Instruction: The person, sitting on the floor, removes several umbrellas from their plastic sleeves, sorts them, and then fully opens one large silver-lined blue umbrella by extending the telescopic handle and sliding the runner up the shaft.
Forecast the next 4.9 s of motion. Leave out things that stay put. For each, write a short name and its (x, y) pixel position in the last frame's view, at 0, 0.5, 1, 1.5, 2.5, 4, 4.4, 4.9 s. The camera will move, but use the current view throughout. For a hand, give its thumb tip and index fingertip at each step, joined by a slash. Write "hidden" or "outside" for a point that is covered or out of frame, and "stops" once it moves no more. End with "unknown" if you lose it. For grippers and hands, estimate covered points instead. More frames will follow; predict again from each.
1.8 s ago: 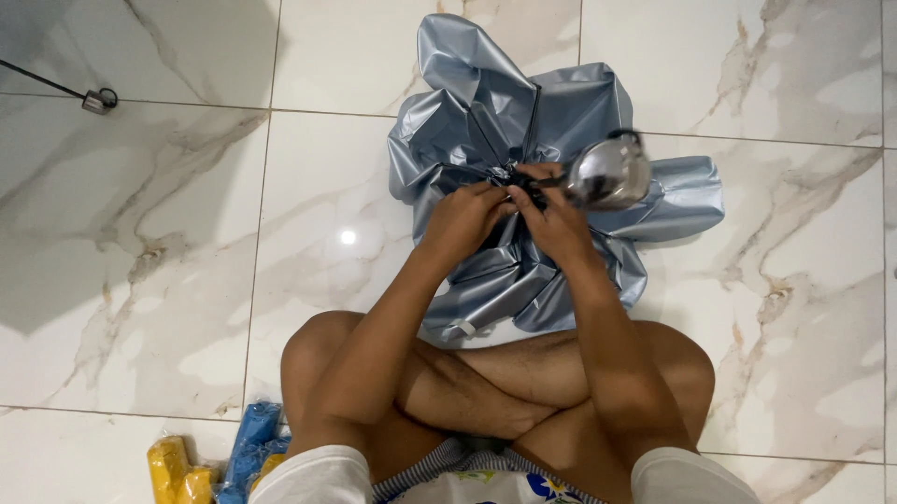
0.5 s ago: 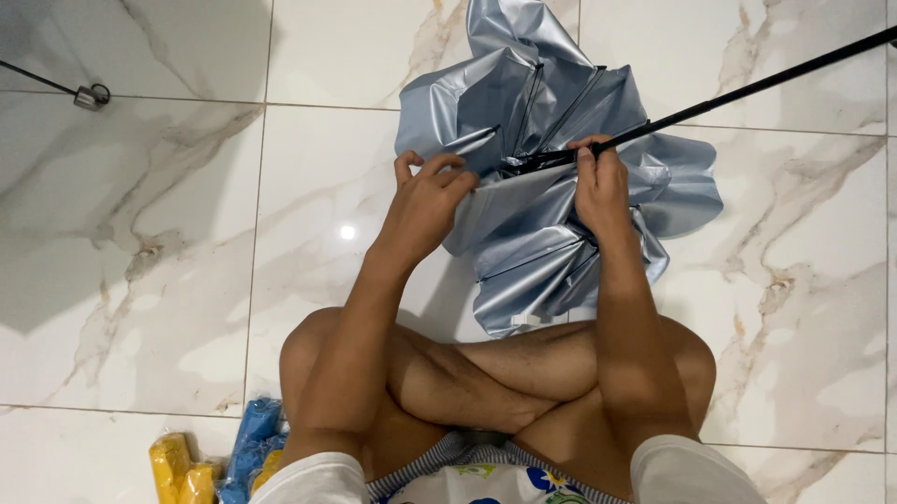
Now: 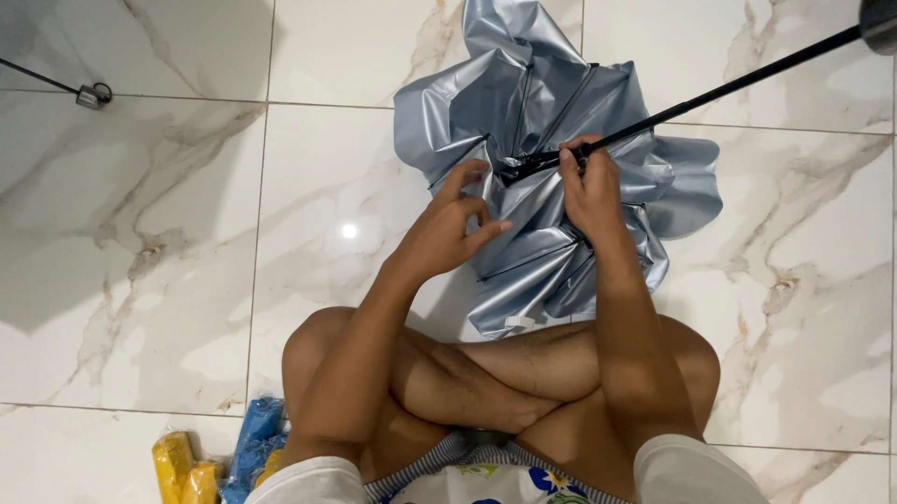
silver-lined blue folding umbrella: (544, 168) (532, 171) (538, 152) (534, 162) (535, 172) (525, 170) (526, 179) (534, 177)
left hand: (509, 229)/(481, 233) (477, 196)/(459, 153) (501, 227)/(522, 176) (492, 257)/(534, 199) (483, 217)/(467, 214) (506, 215)/(514, 198) (451, 199)/(473, 180) (436, 185)/(445, 187)
right hand: (571, 149)/(572, 148) (551, 166)/(551, 156) (535, 172)/(536, 149) (542, 153)/(543, 144) (562, 151)/(556, 154) (528, 172)/(532, 163) (541, 171)/(539, 164) (550, 173)/(548, 163)

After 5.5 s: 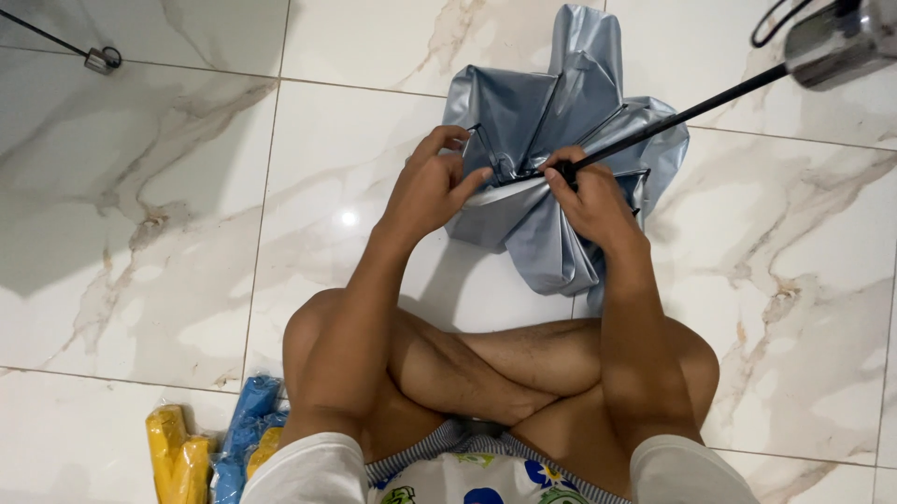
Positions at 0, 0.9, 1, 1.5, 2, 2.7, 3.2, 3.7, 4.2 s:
silver-lined blue folding umbrella: (541, 168) (545, 154) (546, 156) (551, 166) (537, 167) (547, 166) (540, 173) (527, 180) (541, 159)
left hand: (482, 176)/(458, 191) (506, 234)/(547, 180) (497, 234)/(539, 185) (495, 235)/(491, 227) (525, 236)/(540, 227) (445, 188)/(454, 175) (497, 176)/(488, 173) (460, 166)/(453, 132) (496, 210)/(529, 181)
right hand: (552, 169)/(551, 163) (542, 156)/(550, 158) (549, 153)/(555, 157) (564, 152)/(565, 156) (540, 169)/(544, 171) (557, 173)/(561, 178) (548, 174)/(553, 184) (536, 182)/(535, 187) (541, 167)/(544, 143)

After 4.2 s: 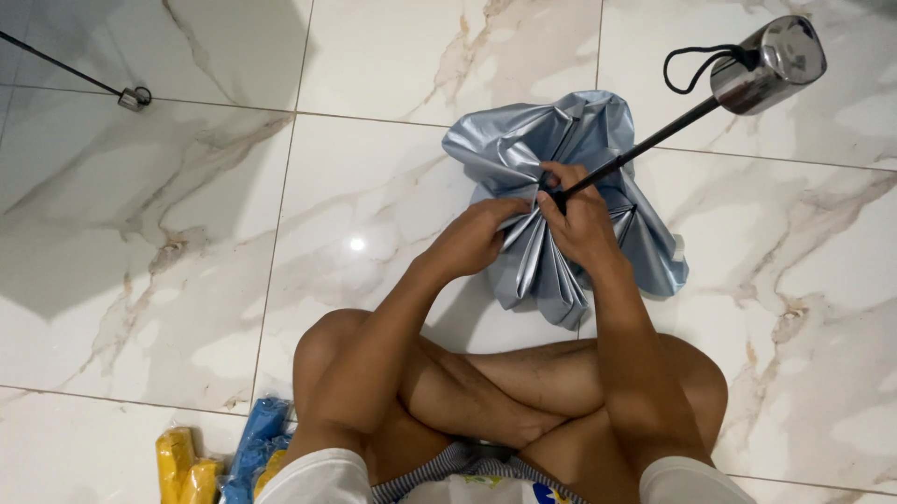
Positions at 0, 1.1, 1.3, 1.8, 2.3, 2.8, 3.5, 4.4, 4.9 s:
silver-lined blue folding umbrella: (541, 185) (557, 194) (558, 194) (559, 197) (559, 197) (562, 200) (572, 194) (555, 206) (571, 205)
left hand: (499, 234)/(530, 206) (478, 218)/(486, 215) (476, 209)/(479, 215) (522, 253)/(535, 257) (495, 233)/(507, 230) (486, 218)/(491, 223) (518, 243)/(529, 246) (484, 218)/(507, 211) (471, 209)/(479, 206)
right hand: (541, 193)/(544, 170) (569, 179)/(565, 177) (570, 179)/(568, 177) (570, 181)/(570, 180) (570, 184)/(572, 186) (571, 189)/(573, 187) (583, 184)/(594, 184) (558, 207)/(568, 208) (583, 199)/(587, 202)

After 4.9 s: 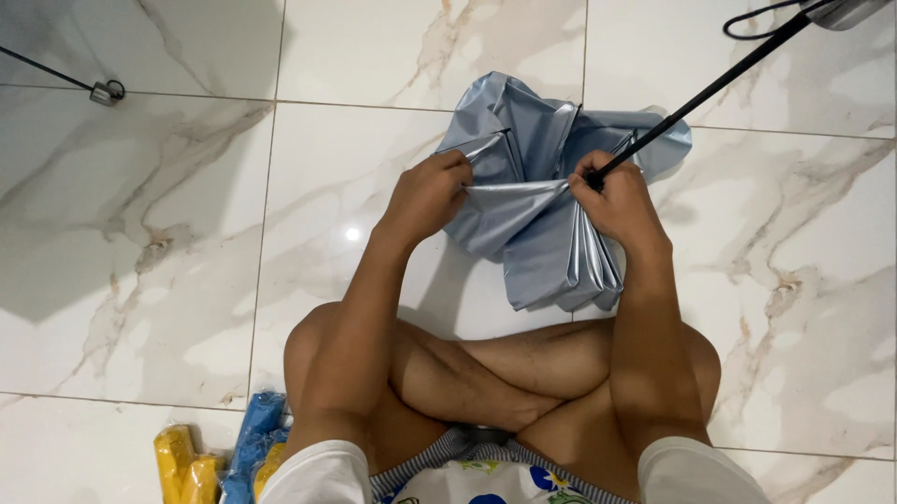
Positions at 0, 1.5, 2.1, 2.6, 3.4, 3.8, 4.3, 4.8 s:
silver-lined blue folding umbrella: (561, 185) (543, 192) (545, 188) (548, 186) (563, 185) (559, 190) (577, 167) (601, 157)
left hand: (459, 193)/(468, 190) (504, 231)/(539, 182) (482, 228)/(514, 211) (494, 231)/(501, 230) (472, 200)/(482, 200) (484, 216)/(495, 186) (476, 170)/(465, 145) (499, 188)/(473, 132)
right hand: (573, 178)/(578, 182) (530, 180)/(540, 180) (554, 173)/(563, 176) (561, 170)/(576, 175) (578, 166)/(580, 169) (575, 167)/(577, 174) (613, 150)/(613, 162) (654, 145)/(645, 158)

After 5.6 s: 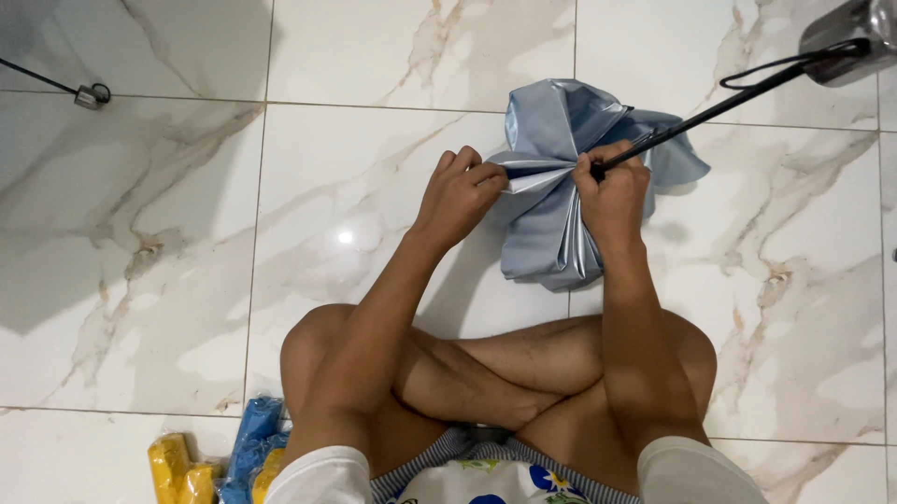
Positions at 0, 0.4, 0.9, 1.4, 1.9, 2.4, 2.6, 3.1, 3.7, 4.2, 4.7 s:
left hand: (499, 184)/(503, 185) (510, 211)/(513, 215) (487, 192)/(480, 200) (482, 182)/(482, 185) (476, 193)/(477, 193) (460, 188)/(465, 193) (469, 200)/(474, 202) (475, 209)/(480, 198) (461, 198)/(470, 189) (470, 196)/(471, 195) (464, 187)/(464, 188)
right hand: (587, 154)/(590, 164) (582, 153)/(585, 162) (575, 161)/(582, 167) (566, 164)/(573, 170) stops

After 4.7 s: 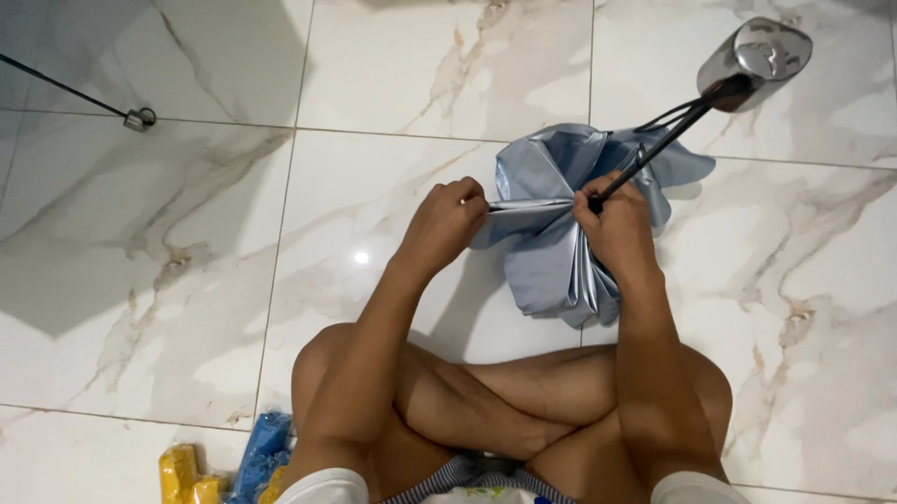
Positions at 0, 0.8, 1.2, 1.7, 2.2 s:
silver-lined blue folding umbrella: (568, 210) (569, 210) (568, 209) (565, 208) (548, 202)
left hand: (478, 214)/(478, 216) (485, 234)/(490, 236) (503, 256)/(507, 261) (549, 292)/(548, 285) (568, 312)/(573, 298)
right hand: (578, 196)/(585, 202) (580, 196)/(586, 201) (582, 192)/(588, 198) (575, 195)/(584, 198) (551, 201)/(568, 207)

